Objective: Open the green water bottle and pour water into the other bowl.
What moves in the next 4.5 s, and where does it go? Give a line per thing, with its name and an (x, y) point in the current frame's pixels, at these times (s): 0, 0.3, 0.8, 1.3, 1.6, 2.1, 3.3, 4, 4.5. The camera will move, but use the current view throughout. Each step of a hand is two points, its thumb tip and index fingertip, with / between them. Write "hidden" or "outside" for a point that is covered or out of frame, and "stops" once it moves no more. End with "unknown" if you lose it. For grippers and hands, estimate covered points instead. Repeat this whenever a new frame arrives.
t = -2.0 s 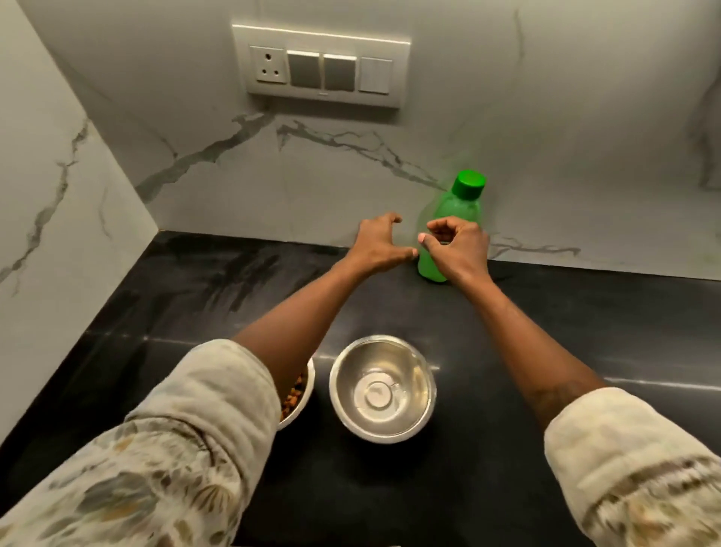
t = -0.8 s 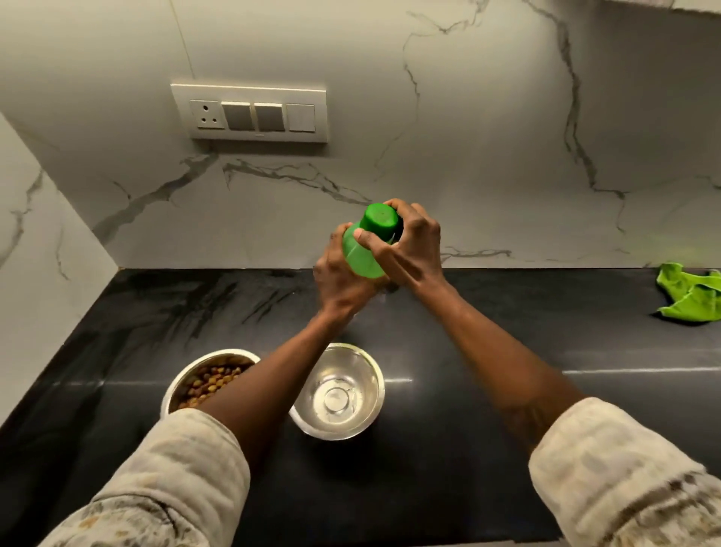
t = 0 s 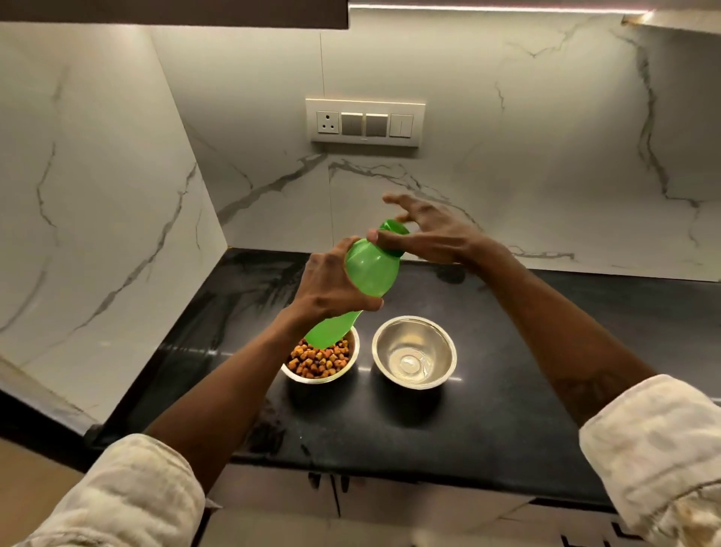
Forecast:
green plastic water bottle: (355, 286) (351, 300) (346, 315) (350, 315) (348, 323) (349, 324) (345, 342) (342, 341) (338, 336)
green bottle cap: (392, 236) (392, 256) (394, 275) (399, 279) (402, 284) (422, 274) (437, 297) stops
left hand: (383, 297)/(359, 238) (377, 313)/(358, 251) (370, 333)/(360, 270) (370, 335)/(365, 273) (367, 340)/(364, 282) (366, 343)/(365, 289) (359, 368)/(362, 317) (356, 368)/(361, 316) (353, 364)/(358, 310)
right hand: (372, 241)/(376, 213) (400, 274)/(381, 244) (402, 292)/(382, 275) (382, 273)/(390, 276) (408, 296)/(393, 282) (422, 289)/(414, 269) (435, 315)/(424, 286) stops

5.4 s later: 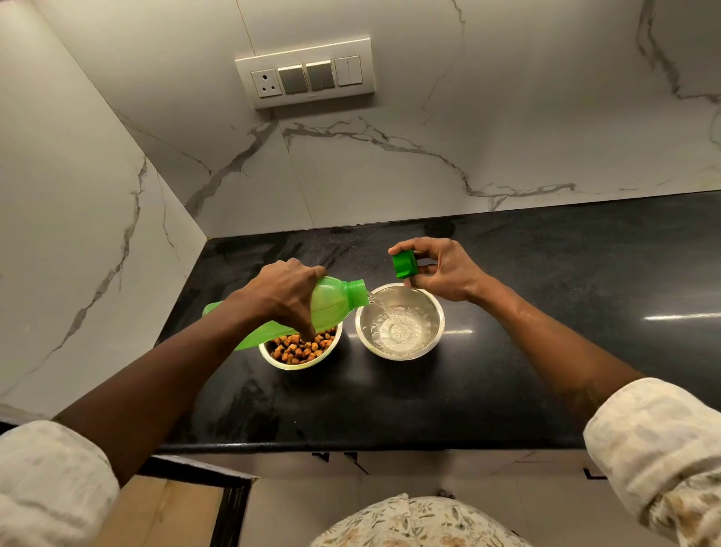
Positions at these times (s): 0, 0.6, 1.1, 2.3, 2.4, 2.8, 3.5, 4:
green plastic water bottle: (293, 311) (284, 305) (278, 297) (280, 285) (286, 290) (312, 297) (342, 272) (349, 246)
green bottle cap: (404, 264) (403, 264) (403, 262) (403, 257) (403, 258) (388, 253) (396, 221) (390, 184)
left hand: (317, 339)/(320, 279) (310, 335)/(316, 270) (304, 326)/(311, 262) (307, 314)/(315, 251) (313, 317)/(319, 256) (340, 316)/(336, 254) (372, 285)/(364, 227) (379, 252)/(366, 199)
right hand: (408, 283)/(393, 253) (406, 282)/(391, 251) (405, 281)/(392, 251) (405, 276)/(393, 245) (404, 276)/(391, 245) (398, 272)/(376, 239) (382, 180)/(404, 226) (394, 179)/(387, 166)

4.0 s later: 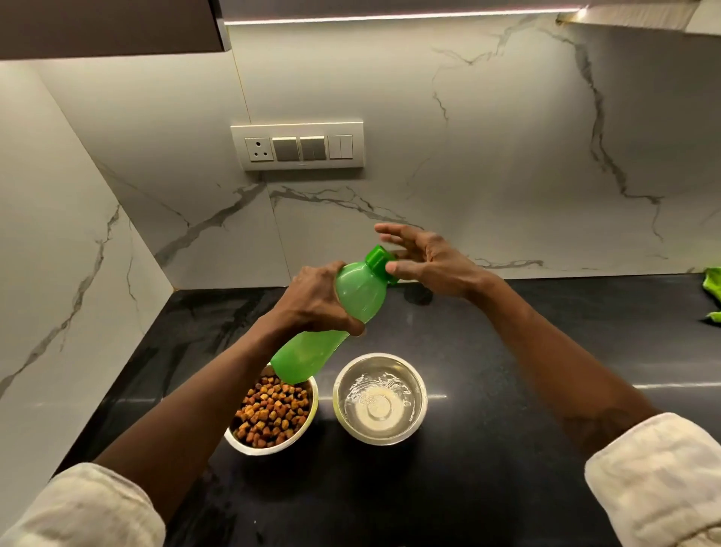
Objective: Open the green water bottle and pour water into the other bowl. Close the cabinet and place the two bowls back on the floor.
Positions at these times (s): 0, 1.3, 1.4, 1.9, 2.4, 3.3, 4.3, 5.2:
green plastic water bottle: (332, 318) (422, 264) (425, 260) (427, 258) (423, 260) (423, 273) stops
green bottle cap: (381, 262) (437, 214) (440, 212) (431, 216) stops
left hand: (365, 328)/(352, 270) (446, 262)/(422, 230) (447, 260)/(424, 229) (443, 262)/(420, 237) (441, 266)/(412, 240) (445, 269)/(411, 212) unknown
right hand: (384, 257)/(377, 243) (425, 220)/(435, 203) (427, 218)/(437, 200) (418, 225)/(431, 202) (428, 239)/(441, 204) (442, 242)/(464, 203) unknown

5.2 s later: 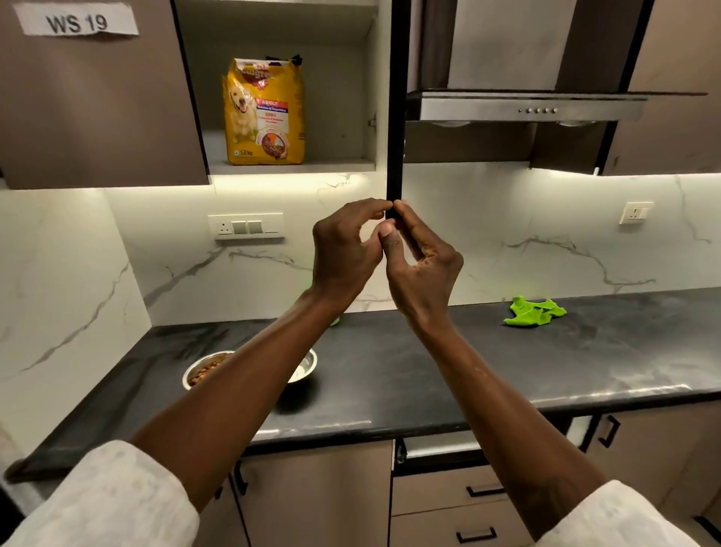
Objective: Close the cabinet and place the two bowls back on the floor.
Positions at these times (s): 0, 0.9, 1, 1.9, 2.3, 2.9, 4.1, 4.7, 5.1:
steel bowl of kibble: (211, 371) (211, 371) (211, 371) (211, 371) (211, 371) (211, 371) (190, 390) (29, 512) outside
steel water bowl: (302, 364) (302, 364) (302, 364) (302, 364) (302, 364) (302, 364) (268, 373) (145, 426) outside
cabinet door with instruction sheet: (398, 96) (284, 95) (285, 100) (298, 103) (302, 110) (295, 163) hidden hidden hidden
left hand: (384, 221)/(380, 202) (203, 212)/(197, 186) (199, 210)/(197, 185) (224, 197)/(211, 175) (225, 198)/(212, 177) (208, 293)/(200, 274) (161, 416)/(162, 406) outside outside
right hand: (390, 226)/(403, 202) (228, 202)/(231, 187) (228, 199)/(231, 184) (233, 189)/(234, 177) (230, 192)/(234, 178) (248, 276)/(249, 265) (288, 360)/(292, 362) (165, 401)/(168, 405) (23, 479)/(28, 481)

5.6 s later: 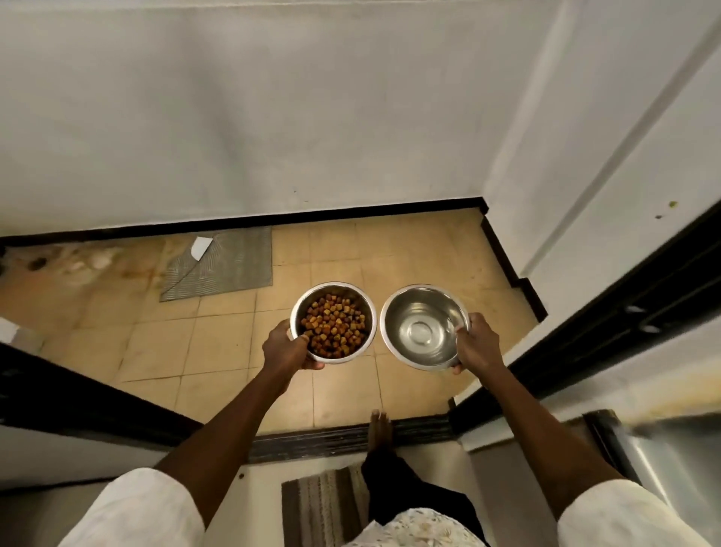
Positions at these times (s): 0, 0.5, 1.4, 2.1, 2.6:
steel bowl of kibble: (333, 323) (311, 239) (310, 244) (316, 266) (316, 261)
steel water bowl: (425, 327) (381, 231) (346, 238) (346, 261) (345, 256)
left hand: (305, 341)/(300, 324) (292, 254)/(282, 246) (301, 255)/(295, 250) (310, 278)/(304, 274) (312, 269)/(301, 271)
right hand: (463, 328)/(460, 327) (406, 228)/(407, 226) (354, 242)/(360, 239) (354, 266)/(358, 262) (350, 258)/(360, 260)

